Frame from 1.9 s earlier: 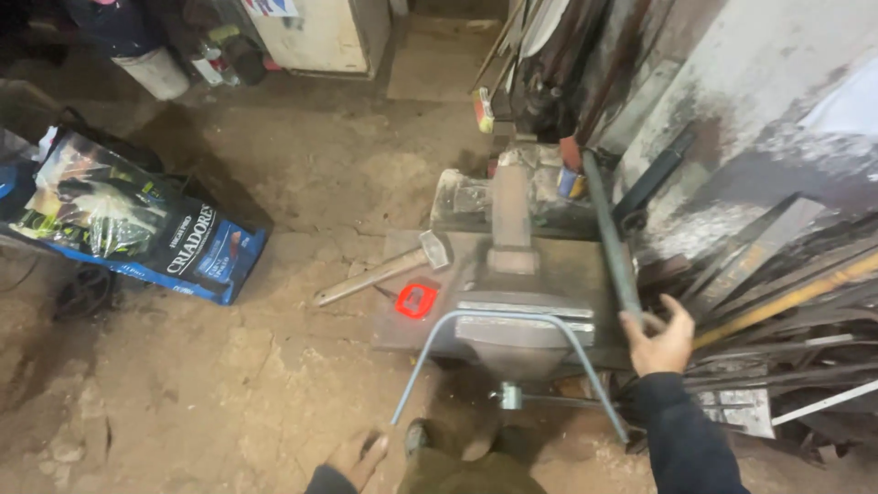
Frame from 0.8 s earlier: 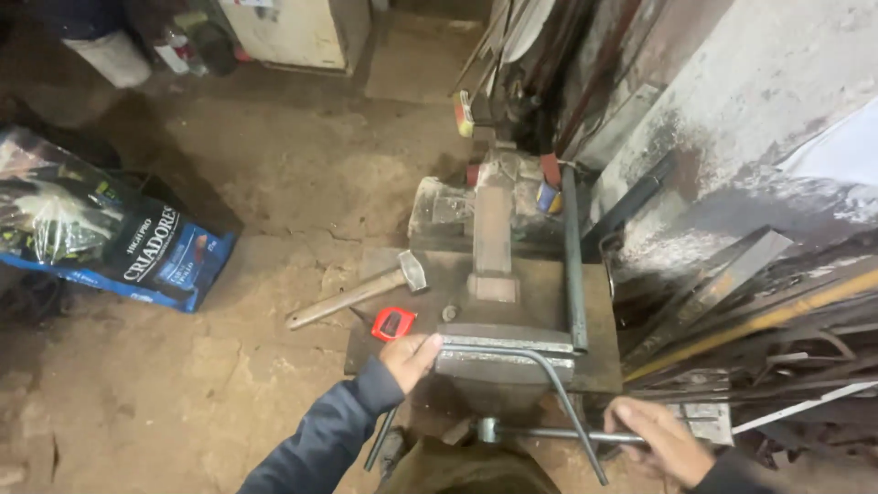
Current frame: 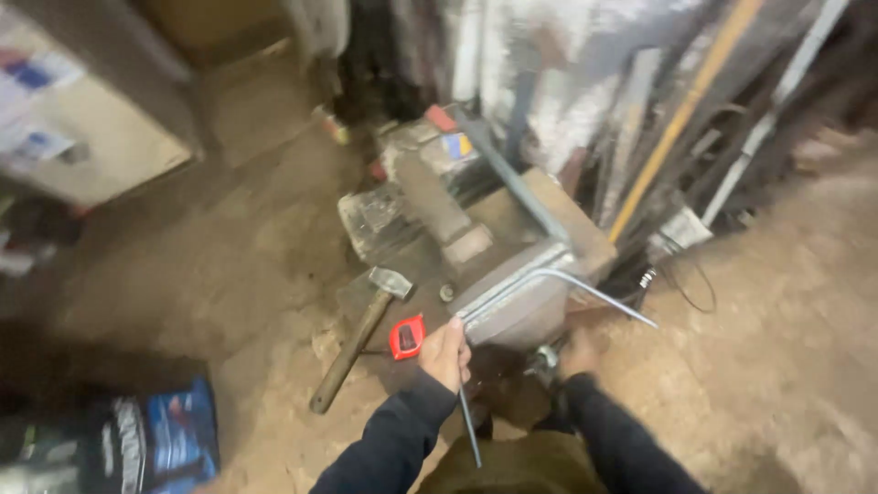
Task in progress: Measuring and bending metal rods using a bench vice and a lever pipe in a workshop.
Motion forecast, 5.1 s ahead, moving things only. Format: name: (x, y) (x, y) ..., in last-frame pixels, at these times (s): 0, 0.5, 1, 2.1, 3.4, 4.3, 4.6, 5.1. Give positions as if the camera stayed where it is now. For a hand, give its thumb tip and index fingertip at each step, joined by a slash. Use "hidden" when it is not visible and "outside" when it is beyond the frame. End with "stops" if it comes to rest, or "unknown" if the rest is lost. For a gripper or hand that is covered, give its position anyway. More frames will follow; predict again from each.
U-shaped bent steel rod: (499, 292) (430, 297) (545, 436) outside outside outside outside outside
steel vice handle bar: (551, 357) (490, 290) (438, 235) stops
left hand: (453, 324)/(460, 350) (391, 343)/(401, 317) (501, 484)/(504, 482) outside outside outside outside outside
right hand: (556, 346)/(560, 340) (494, 454)/(496, 453) outside outside outside outside outside outside

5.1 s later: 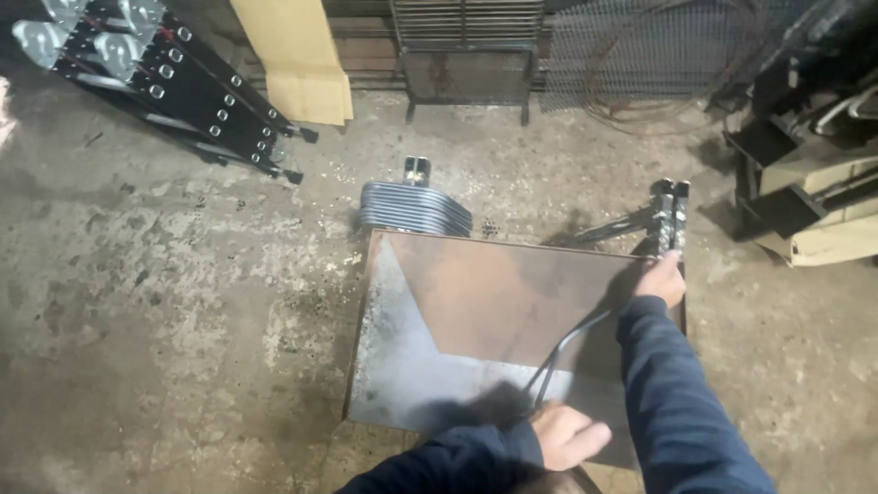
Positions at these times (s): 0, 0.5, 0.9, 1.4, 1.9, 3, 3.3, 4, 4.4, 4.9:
U-shaped bent steel rod: (551, 364) (514, 383) (533, 490) outside outside outside outside hidden outside outside
left hand: (600, 430)/(576, 444) (450, 334)/(456, 361) (442, 441)/(458, 457) (481, 457)/(473, 458) (484, 456)/(464, 457) outside outside outside outside outside
right hand: (680, 248)/(651, 260) (587, 330)/(582, 324) (566, 367)/(558, 360) (622, 454)/(611, 453) (620, 486)/outside outside outside outside outside outside

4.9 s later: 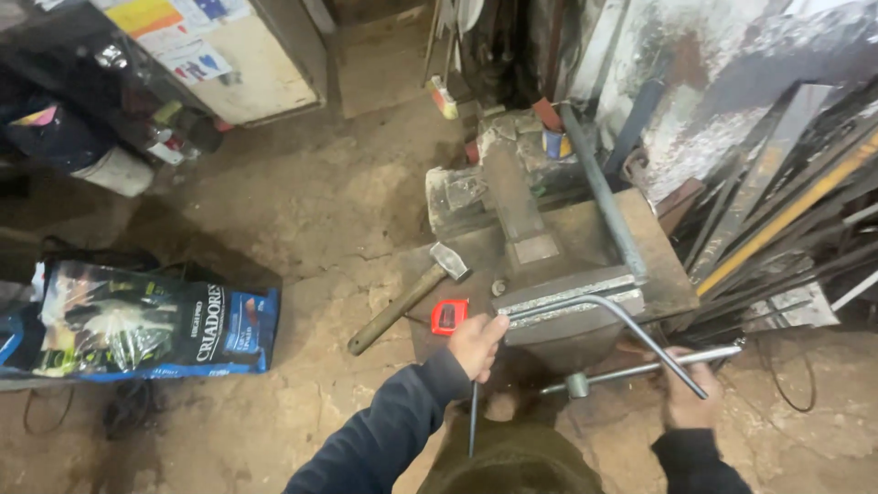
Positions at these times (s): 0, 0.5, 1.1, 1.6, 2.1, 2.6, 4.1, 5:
U-shaped bent steel rod: (549, 306) (546, 306) (554, 304) (474, 299) stops
grey steel lever pipe: (601, 192) (601, 192) (601, 192) (601, 192) (566, 199) (621, 358) (396, 447) (390, 439)
steel vice handle bar: (642, 369) (635, 378) (549, 391) (456, 380) stops
left hand: (502, 318)/(493, 336) (521, 315)/(509, 334) (532, 303)/(529, 319) (447, 319)/(431, 312) (360, 400)/(352, 395) (374, 427)/(366, 425) outside outside
right hand: (662, 357)/(658, 354) (657, 371)/(666, 367) (460, 427)/(469, 398) (537, 459)/(544, 438) (613, 253)/(646, 263) (637, 465)/(645, 453) outside/(375, 484) outside/(377, 472)

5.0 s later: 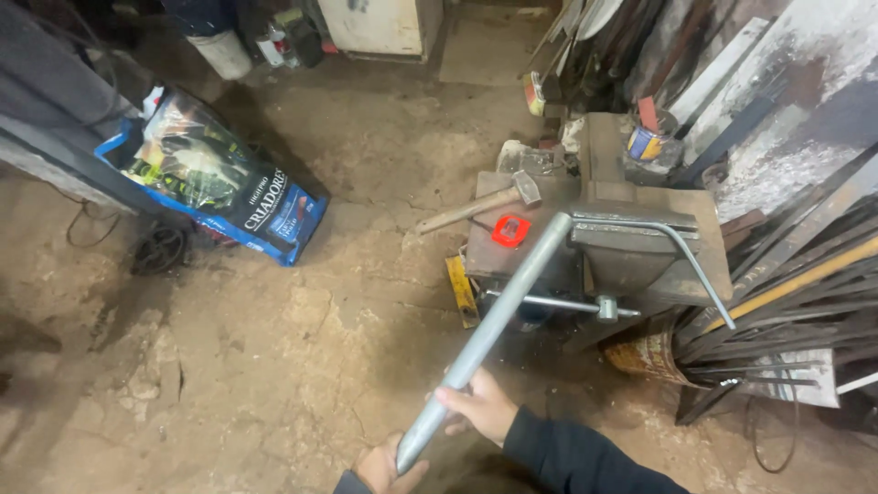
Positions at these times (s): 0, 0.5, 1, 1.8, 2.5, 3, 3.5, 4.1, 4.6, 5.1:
U-shaped bent steel rod: (620, 222) (620, 222) (620, 222) (620, 222) (620, 222) (699, 146) (778, 3) (750, 281) (655, 486) outside
grey steel lever pipe: (483, 340) (491, 354) (577, 422) (710, 198) (711, 134) (711, 134) (711, 134) hidden hidden hidden
steel vice handle bar: (562, 303) (562, 303) (562, 303) (562, 303) (627, 242) (631, 295) hidden hidden hidden hidden
right hand: (443, 392)/(445, 375) (469, 415)/(461, 385) (557, 486)/(564, 482) (693, 280)/(718, 266) (654, 295)/(674, 273) (544, 312)/(546, 295) (617, 433)/(633, 438) (665, 399)/(647, 370) outside outside

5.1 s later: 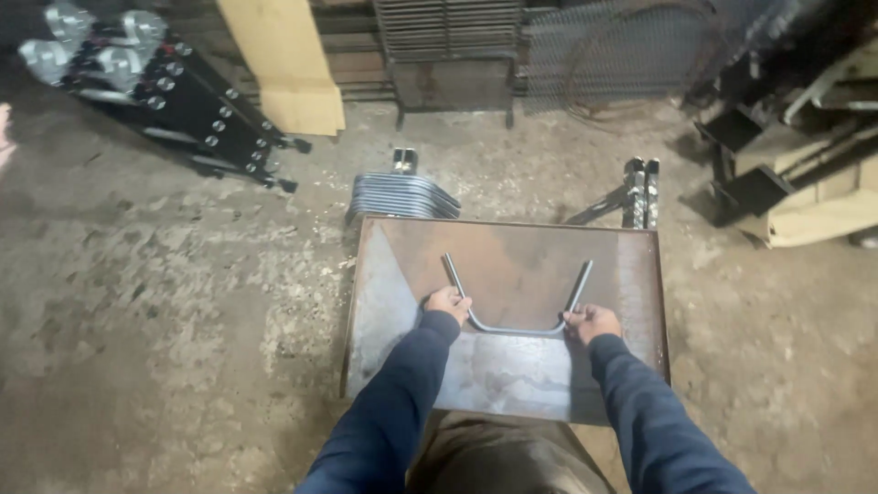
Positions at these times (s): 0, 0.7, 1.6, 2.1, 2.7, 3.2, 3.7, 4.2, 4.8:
U-shaped bent steel rod: (519, 332) (517, 308) (517, 300) (517, 302) (541, 309) (552, 311) (537, 291) (517, 287) (522, 290)
left hand: (469, 302)/(464, 295) (469, 286)/(460, 290) (470, 277)/(462, 281) (471, 280)/(459, 282) (605, 350)/(591, 367) unknown
right hand: (565, 316)/(570, 320) (564, 295)/(564, 300) (566, 286)/(565, 292) (574, 264)/(586, 264) (643, 227)/(632, 240) (639, 228)/(642, 244) (641, 225)/(641, 240) (565, 273)/(581, 272) (566, 279)/(583, 282)

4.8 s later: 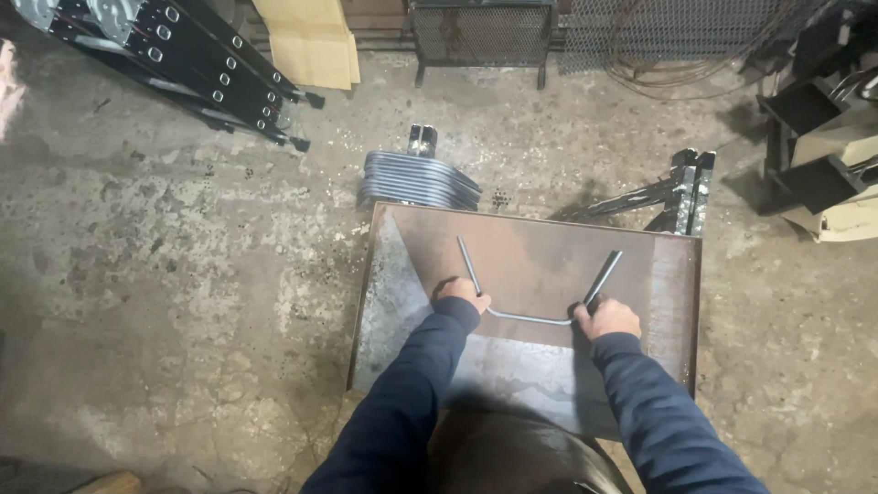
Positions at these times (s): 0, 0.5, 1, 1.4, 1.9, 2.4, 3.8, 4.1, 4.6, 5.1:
U-shaped bent steel rod: (530, 318) (532, 316) (531, 315) (527, 318) (527, 318) (547, 314) outside outside outside outside
left hand: (487, 296)/(474, 298) (485, 291)/(474, 292) (485, 289)/(475, 296) (484, 293)/(473, 305) (485, 295)/(470, 303) (495, 302)/(485, 298) outside outside outside outside
right hand: (578, 308)/(597, 310) (581, 305)/(594, 316) (580, 305)/(591, 317) (578, 306)/(591, 314) (581, 301)/(592, 309) (606, 300)/(618, 295) outside outside outside outside

